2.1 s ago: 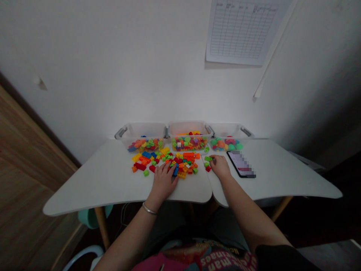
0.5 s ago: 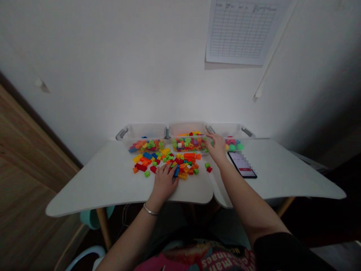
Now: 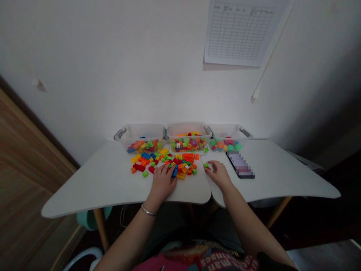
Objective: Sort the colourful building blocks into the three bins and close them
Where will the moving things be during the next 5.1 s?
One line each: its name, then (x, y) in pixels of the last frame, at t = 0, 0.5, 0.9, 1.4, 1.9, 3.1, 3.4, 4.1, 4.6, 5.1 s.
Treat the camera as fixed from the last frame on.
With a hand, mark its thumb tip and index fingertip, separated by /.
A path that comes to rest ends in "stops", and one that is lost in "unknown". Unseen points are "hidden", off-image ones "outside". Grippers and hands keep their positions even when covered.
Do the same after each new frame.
small red block: (210, 169) (214, 168) (215, 169) (213, 167) (213, 168) (187, 132) hidden hidden hidden hidden
small green block: (206, 166) (206, 166) (206, 166) (206, 166) (206, 166) (206, 166) (206, 166) (206, 166) (207, 165) (210, 148)
right hand: (207, 168)/(207, 163) (210, 167)/(210, 166) (212, 168)/(211, 165) (212, 167)/(209, 165) (209, 168)/(208, 164) (188, 132)/(189, 133) (187, 135)/(187, 137) (206, 166)/(204, 162) (206, 166)/(206, 163) (210, 151)/(213, 148)

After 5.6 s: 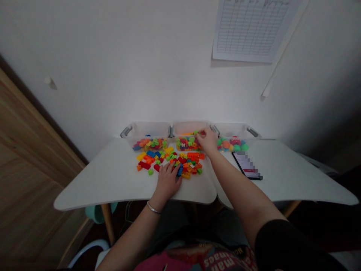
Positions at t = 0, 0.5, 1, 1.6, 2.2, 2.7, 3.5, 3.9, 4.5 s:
small orange block: (202, 157) (202, 157) (202, 157) (204, 159) (204, 156) (196, 130) hidden hidden hidden
right hand: (196, 133)/(199, 133) (195, 137)/(193, 135) (204, 160)/(200, 155) (206, 163)/(202, 157) (203, 159)/(202, 154) (197, 131)/(197, 129) (201, 151)/(197, 149) (202, 158)/(197, 153) (202, 160)/(200, 159)

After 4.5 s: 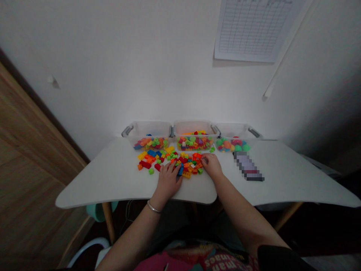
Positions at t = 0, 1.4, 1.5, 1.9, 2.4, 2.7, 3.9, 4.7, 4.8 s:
small orange block: hidden (201, 160) (201, 160) (202, 161) (204, 160) (210, 142) hidden hidden hidden
right hand: (202, 160)/(200, 159) (202, 142)/(198, 140) (203, 151)/(199, 149) (204, 164)/(201, 158) (203, 162)/(203, 159) (209, 145)/(211, 141) (203, 154)/(199, 152) (203, 164)/(202, 163) (203, 164)/(202, 164)

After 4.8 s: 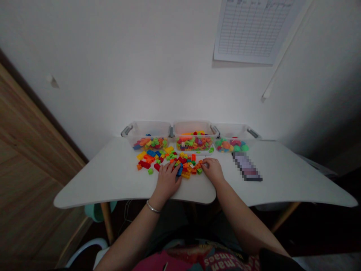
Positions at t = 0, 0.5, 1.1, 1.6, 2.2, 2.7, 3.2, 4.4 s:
small orange block: (201, 163) (208, 141) hidden hidden hidden hidden hidden hidden
pile of colourful blocks: (170, 160) (170, 160) (170, 160) (170, 161) (172, 161) (173, 164) (174, 164) (182, 162)
left hand: (179, 177)/(180, 165) (179, 177)/(180, 165) (180, 178)/(181, 165) (177, 173)/(179, 163) (174, 171)/(176, 163) (166, 164)/(165, 156) (155, 161)/(150, 154) (169, 162)/(175, 157)
right hand: (202, 164)/(202, 164) (209, 145)/(208, 144) (199, 142)/(196, 138) (184, 175)/(183, 165) (181, 176)/(182, 165) (184, 174)/(183, 165) (176, 185)/(172, 172) (178, 179)/(178, 170)

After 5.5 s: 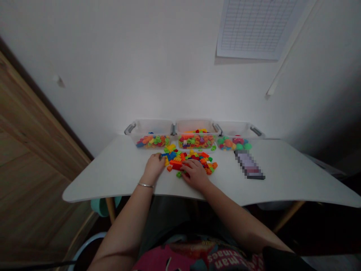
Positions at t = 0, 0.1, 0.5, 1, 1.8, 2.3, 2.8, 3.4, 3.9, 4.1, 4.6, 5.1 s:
left hand: (164, 157)/(162, 155) (162, 157)/(162, 155) (178, 158)/(182, 155) (173, 150)/(173, 148) (172, 149)/(173, 145) (181, 160)/(184, 154) (176, 165)/(170, 155) (179, 168)/(172, 156) stops
right hand: (183, 174)/(180, 169) (183, 173)/(181, 169) (183, 173)/(181, 167) (183, 171)/(182, 166) (186, 168)/(185, 161) (190, 163)/(190, 160) (183, 173)/(184, 164) (192, 163)/(190, 159) (212, 170)/(217, 159) (210, 165)/(213, 157) (221, 169)/(222, 164) (221, 169)/(218, 165)

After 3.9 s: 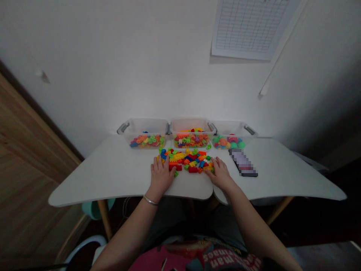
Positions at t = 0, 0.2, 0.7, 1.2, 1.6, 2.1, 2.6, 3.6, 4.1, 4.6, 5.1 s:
small orange block: (213, 172) (213, 171) (213, 170) (215, 167) (216, 164) (208, 129) hidden hidden hidden hidden hidden
right hand: (207, 169)/(212, 158) (205, 164)/(208, 156) (216, 168)/(217, 163) (216, 169)/(213, 164) (216, 165)/(215, 161) (209, 130)/(211, 128) (203, 133)/(203, 132) (198, 151)/(197, 149) (199, 151)/(198, 151) (198, 150)/(197, 149) (197, 162)/(196, 161)

